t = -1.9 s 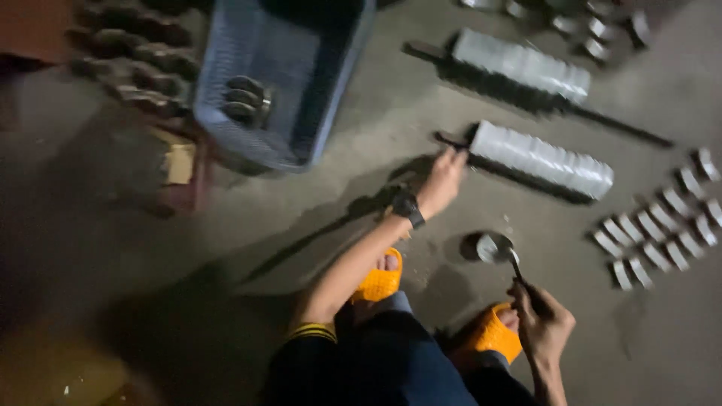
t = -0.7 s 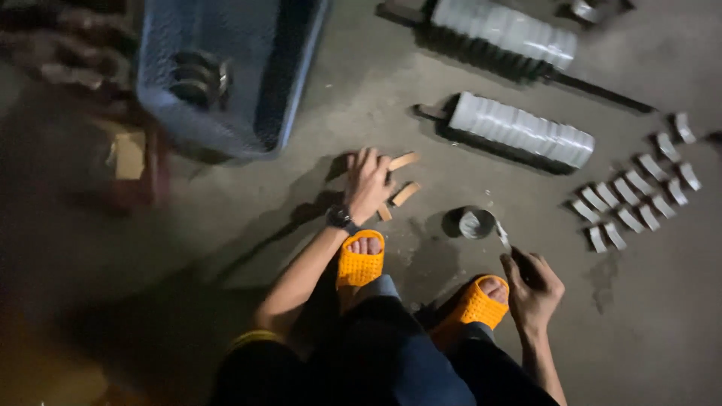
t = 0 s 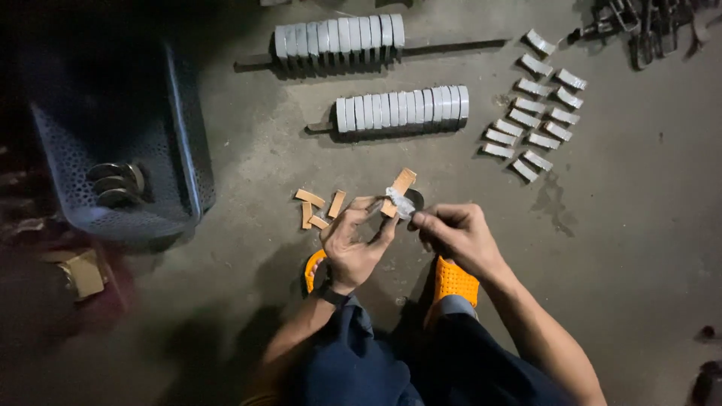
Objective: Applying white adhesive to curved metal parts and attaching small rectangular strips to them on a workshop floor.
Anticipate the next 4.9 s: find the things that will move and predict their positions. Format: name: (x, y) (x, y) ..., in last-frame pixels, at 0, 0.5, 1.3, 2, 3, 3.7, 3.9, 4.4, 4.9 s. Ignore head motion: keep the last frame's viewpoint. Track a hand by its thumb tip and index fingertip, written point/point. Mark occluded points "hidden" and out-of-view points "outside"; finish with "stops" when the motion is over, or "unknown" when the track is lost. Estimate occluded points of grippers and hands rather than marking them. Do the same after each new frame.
thin metal spatula: (415, 217) (420, 203) (410, 187) (420, 201) (460, 174) (439, 228) (436, 224) (417, 220) (408, 207)
small curved tan strip: (398, 193) (396, 187) (405, 228) (399, 184) (387, 181) hidden hidden hidden hidden
small curved tan strip: (307, 214) (307, 214) (307, 214) (307, 214) (307, 214) (307, 214) (307, 214) (307, 214) (288, 206)
left hand: (399, 214)/(382, 212) (395, 210)/(382, 209) (401, 207)/(414, 190) (396, 205)/(381, 198) (383, 199)/(370, 196) (472, 14)/outside (451, 38)/(453, 19) (295, 229)/(280, 217) (289, 224)/(277, 217)
right hand: (414, 215)/(414, 232) (429, 211)/(424, 221) (414, 202)/(409, 194) (423, 206)/(424, 227) (468, 183)/(461, 200) (445, 233)/(450, 244) (444, 230)/(456, 245) (421, 223)/(424, 230) (414, 209)/(413, 206)

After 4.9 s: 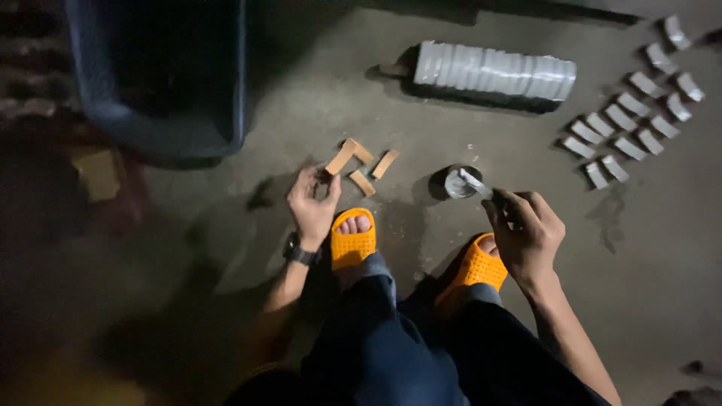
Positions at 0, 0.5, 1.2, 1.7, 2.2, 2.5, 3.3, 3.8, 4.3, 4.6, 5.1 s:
thin metal spatula: (487, 193) (507, 205) (516, 181) (577, 164) (541, 147) (552, 148) (507, 185) (551, 168) (464, 235) (469, 229) (481, 221)
small curved tan strip: (341, 157) (501, 173) (491, 173) (474, 191) (501, 185) (496, 171) (488, 166) (481, 166) (508, 159) (676, 19) hidden
left hand: (337, 177)/(326, 167) (492, 199)/(477, 190) (487, 197)/(477, 194) (461, 179)/(470, 172) (484, 204)/(471, 169) (484, 189)/(468, 178) (478, 189)/(464, 190) (469, 190)/(455, 187) (491, 166)/(489, 155) (670, 14)/(675, 6) unknown
right hand: (493, 197)/(495, 194) (512, 204)/(504, 227) (523, 192)/(513, 203) (566, 183)/(562, 182) (529, 169)/(528, 173) (554, 163)/(534, 184) (510, 194)/(502, 203) (551, 181)/(539, 200) (470, 242)/(482, 259) (473, 236)/(485, 254) (489, 231)/(484, 229)

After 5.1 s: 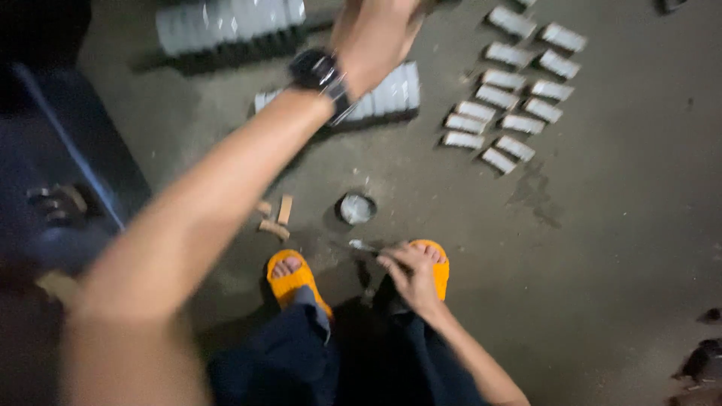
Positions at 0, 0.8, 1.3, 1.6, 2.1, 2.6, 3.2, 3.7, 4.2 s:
thin metal spatula: (373, 250) (379, 225) (366, 233) (371, 232) (360, 241) (351, 256) (347, 243) (321, 270) (326, 259)
small curved tan strip: (264, 208) (264, 208) (264, 208) (264, 208) (264, 208) (264, 208) (247, 221) (311, 241) (308, 244)
small round adhesive tin: (357, 209) (359, 214) (355, 227) (357, 226) (351, 202) stops
right hand: (382, 259)/(380, 257) (401, 238)/(401, 239) (388, 247)/(384, 244) (388, 241)/(387, 242) (364, 250)/(371, 252) (362, 257)/(362, 258) (357, 248)/(353, 246) (326, 277)/(330, 289) (334, 271)/(333, 275)

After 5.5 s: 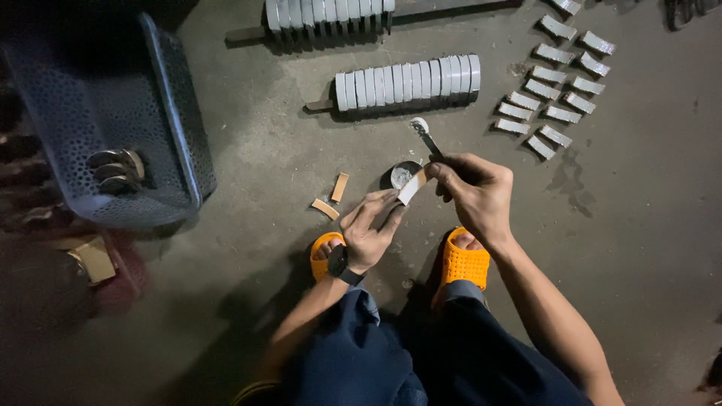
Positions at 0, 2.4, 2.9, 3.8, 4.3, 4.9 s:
thin metal spatula: (431, 144) (440, 188) (410, 198) (427, 171) (422, 169) (393, 173)
small curved tan strip: (325, 209) (325, 209) (325, 209) (390, 171) (394, 174) (399, 211)
left hand: (403, 204)/(395, 197) (391, 78)/(359, 81) (306, 211)/(313, 207) (393, 195)/(376, 194) (397, 195)/(383, 196) (398, 188)/(403, 165)
right hand: (430, 166)/(431, 170) (449, 195)/(445, 197) (418, 206)/(415, 213) (436, 179)/(432, 187) (433, 180)/(427, 185) (407, 186)/(407, 186)

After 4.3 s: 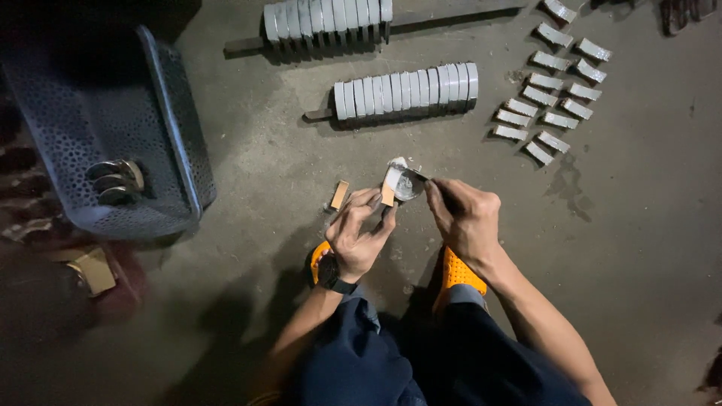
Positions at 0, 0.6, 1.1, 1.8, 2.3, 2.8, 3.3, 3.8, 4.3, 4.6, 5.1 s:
thin metal spatula: (420, 177) (391, 182) (431, 150) (418, 192) (459, 151) (429, 218) (429, 216) (430, 201) (438, 205) (412, 213) (424, 190)
small curved tan strip: (391, 183) (397, 219) (411, 183) (394, 174) (395, 175) outside hidden hidden hidden hidden hidden
small curved tan strip: (338, 195) (338, 195) (338, 195) (338, 195) (338, 195) (338, 195) (338, 195) (338, 195) (332, 200) (371, 203) (380, 196)
left hand: (395, 203)/(381, 205) (395, 196)/(401, 172) (403, 202)/(390, 204) (395, 199)/(380, 204) (392, 194)/(380, 193) outside (445, 24)/(427, 13) (333, 209)/(315, 192) (332, 212)/(320, 211) (368, 226)/(350, 228) (383, 219)/(366, 225)
right hand: (431, 188)/(425, 193) (404, 195)/(404, 195) (436, 166)/(432, 180) (432, 198)/(430, 204) (470, 166)/(468, 185) (435, 223)/(445, 235) (435, 225)/(450, 238) (439, 206)/(437, 219) (440, 210)/(446, 215) (421, 222)/(418, 237) (434, 203)/(432, 215)

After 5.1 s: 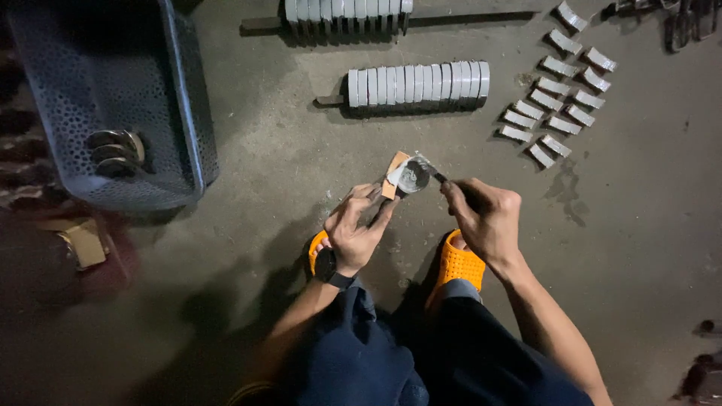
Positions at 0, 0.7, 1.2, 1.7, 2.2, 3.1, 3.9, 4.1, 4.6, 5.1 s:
thin metal spatula: (437, 174) (467, 154) (412, 161) (431, 182) (419, 188) (448, 213) (571, 45) outside outside outside
small curved tan strip: (395, 175) (401, 176) (405, 203) (404, 169) (400, 167) (513, 8) hidden hidden hidden hidden
row of white-coated curved metal parts: (347, 12) (347, 12) (347, 12) (347, 12) (347, 12) (347, 12) (347, 12) (347, 12) (346, 10) (413, 3)
left hand: (396, 197)/(380, 202) (395, 192)/(382, 187) (405, 196)/(401, 168) (402, 193)/(385, 191) (398, 189)/(382, 194) (491, 16)/outside unknown
right hand: (445, 186)/(443, 198) (475, 168)/(469, 180) (417, 182)/(417, 176) (430, 184)/(428, 199) (433, 192)/(431, 205) (454, 219)/(454, 226) (569, 63)/(561, 70) outside/(565, 6) (560, 3)/(554, 9) outside/(559, 4)

